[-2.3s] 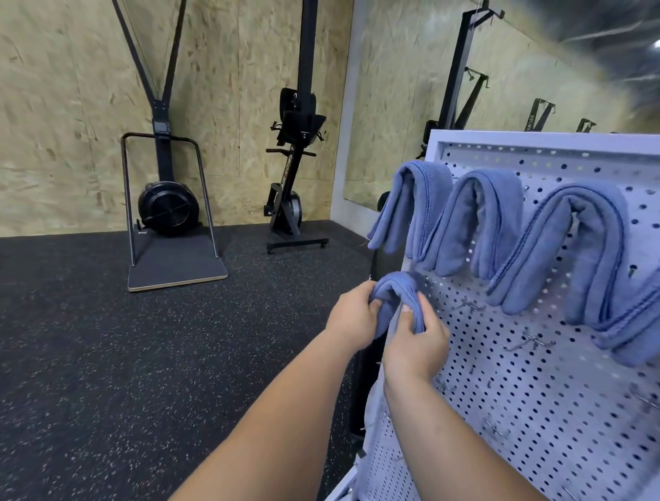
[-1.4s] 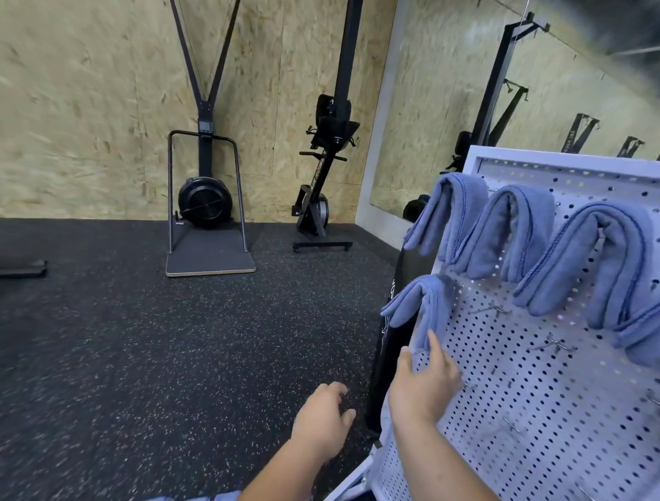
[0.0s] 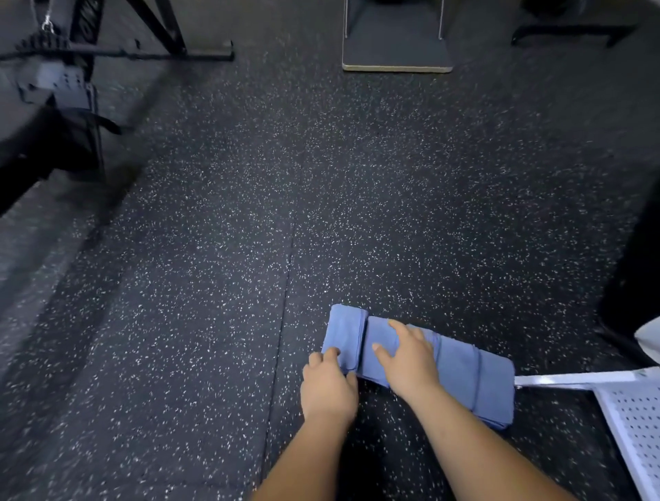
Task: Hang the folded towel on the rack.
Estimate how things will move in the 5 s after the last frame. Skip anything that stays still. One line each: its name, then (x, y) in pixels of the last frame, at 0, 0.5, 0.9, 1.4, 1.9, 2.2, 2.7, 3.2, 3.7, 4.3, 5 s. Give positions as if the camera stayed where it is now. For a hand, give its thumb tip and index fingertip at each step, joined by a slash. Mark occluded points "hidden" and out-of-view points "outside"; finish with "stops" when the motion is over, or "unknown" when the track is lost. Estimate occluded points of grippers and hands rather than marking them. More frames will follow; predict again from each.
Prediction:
folded blue towel: (344, 333) (344, 333) (345, 330) (348, 342) (397, 351) (458, 379) outside outside hidden hidden outside
left hand: (350, 368)/(338, 349) (344, 357)/(334, 341) (346, 360)/(336, 342) (356, 371)/(336, 351) (417, 400)/(393, 382) (475, 418)/(459, 389) outside unknown
right hand: (377, 343)/(391, 321) (357, 320)/(366, 297) (355, 327)/(360, 311) (353, 349)/(360, 332) (398, 370)/(414, 344) (472, 401)/(484, 351) outside unknown

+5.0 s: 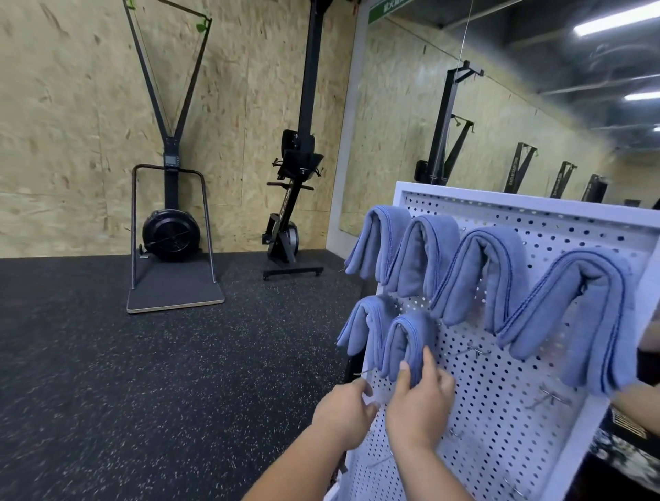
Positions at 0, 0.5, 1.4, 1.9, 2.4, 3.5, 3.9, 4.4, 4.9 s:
folded blue towel: outside outside outside outside outside outside (313, 483) (402, 400) (438, 359)
left hand: (377, 401)/(370, 394) (285, 493)/(279, 481) outside outside outside outside outside/(311, 488) (381, 418)/(392, 406) (419, 365)/(429, 371)
right hand: (404, 363)/(424, 348) (353, 447)/(372, 425) outside outside outside outside/(270, 496) (320, 484)/(321, 457) (421, 412)/(428, 395) (453, 368)/(463, 353)

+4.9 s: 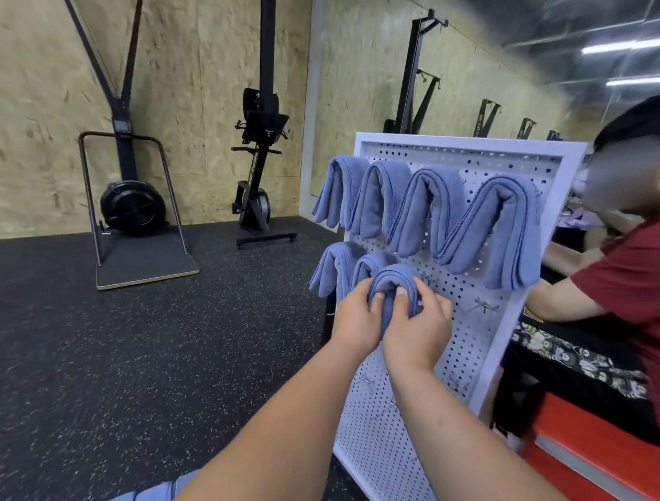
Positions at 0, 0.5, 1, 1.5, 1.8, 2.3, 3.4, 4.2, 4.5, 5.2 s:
folded blue towel: (395, 285) (412, 286) (409, 297) stops
folded blue towel: (224, 482) (224, 482) (224, 482) (224, 482) (224, 482) (224, 482) (223, 490) (257, 420) (299, 399) (428, 316)
left hand: (379, 291)/(387, 295) (396, 294)/(394, 305) (378, 351)/(376, 346) (287, 437)/(285, 435) (233, 470)/(231, 467) (212, 490)/(206, 481) outside/(211, 496) (260, 429)/(254, 423) (295, 408)/(294, 407) (405, 332)/(414, 335)
right hand: (406, 289)/(415, 277) (417, 291)/(427, 282) (409, 308)/(423, 300) (335, 380)/(348, 369) (280, 430)/(294, 418) (244, 470)/(255, 453) (228, 485)/(229, 469) (259, 429)/(264, 401) (307, 395)/(302, 381) (451, 331)/(459, 310)

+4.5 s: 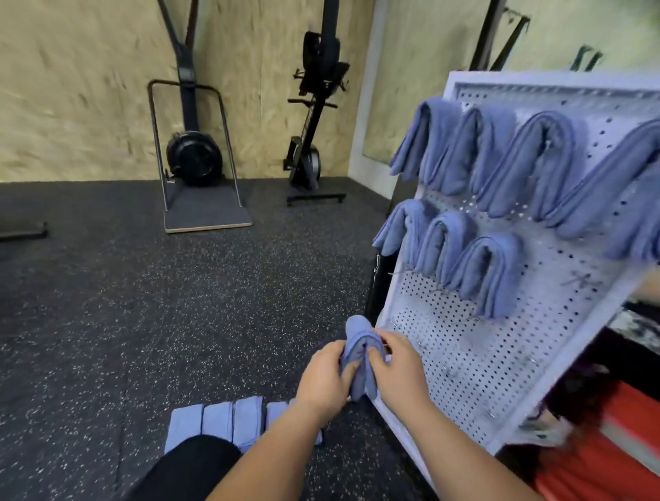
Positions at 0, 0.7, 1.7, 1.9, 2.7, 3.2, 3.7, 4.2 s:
folded blue towel: (362, 349) (519, 281) (546, 294) (541, 298) (549, 323) stops
left hand: (360, 356)/(359, 355) (499, 296)/(510, 301) (517, 335)/(508, 345) (488, 369)/(480, 371) (292, 409)/(291, 409) (253, 418)/(250, 416) (244, 420)/(237, 414) (247, 437)/(240, 431)
right hand: (371, 346)/(367, 332) (560, 300)/(570, 279) (560, 312)/(593, 298) (536, 337)/(572, 327) (351, 369)/(368, 357) (291, 384)/(303, 373) (262, 401)/(273, 391) (256, 406)/(261, 392)

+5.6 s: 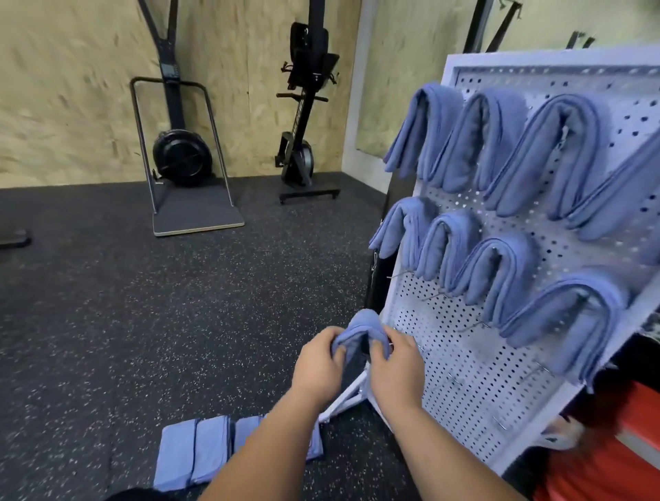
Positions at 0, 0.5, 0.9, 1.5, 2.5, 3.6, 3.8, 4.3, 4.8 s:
folded blue towel: (362, 329) (380, 273) (389, 279) (390, 279) hidden hidden hidden hidden (389, 286)
folded blue towel: (210, 447) (210, 447) (210, 447) (210, 447) (210, 447) (212, 443) (213, 441) (227, 406) (293, 388)
left hand: (342, 345)/(351, 341) (358, 281)/(369, 274) (377, 284)/(382, 283) (363, 336)/(370, 335) (198, 450)/(193, 442) (207, 464)/(197, 452) (214, 461)/(201, 451) (240, 424)/(226, 426) (287, 399)/(287, 397)
right hand: (379, 340)/(380, 328) (393, 286)/(401, 274) (393, 284)/(405, 278) (392, 289)/(407, 284) (231, 411)/(240, 397) (220, 432)/(224, 418) (219, 438)/(223, 421) (225, 418)/(233, 396) (303, 385)/(300, 369)

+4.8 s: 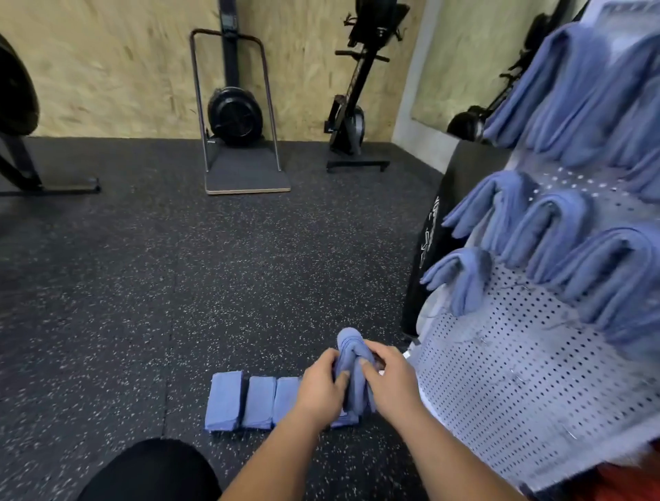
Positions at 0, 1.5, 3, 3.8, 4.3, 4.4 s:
folded blue towel: (353, 362) (504, 291) (499, 305) hidden hidden hidden
left hand: (345, 371)/(345, 370) (488, 303)/(476, 309) (297, 401)/(290, 389) (231, 410)/(219, 404) stops
right hand: (363, 360)/(360, 344) (510, 300)/(521, 288) (376, 353)/(390, 347) (263, 375)/(274, 361) (240, 379)/(244, 363) (241, 378)/(245, 363)

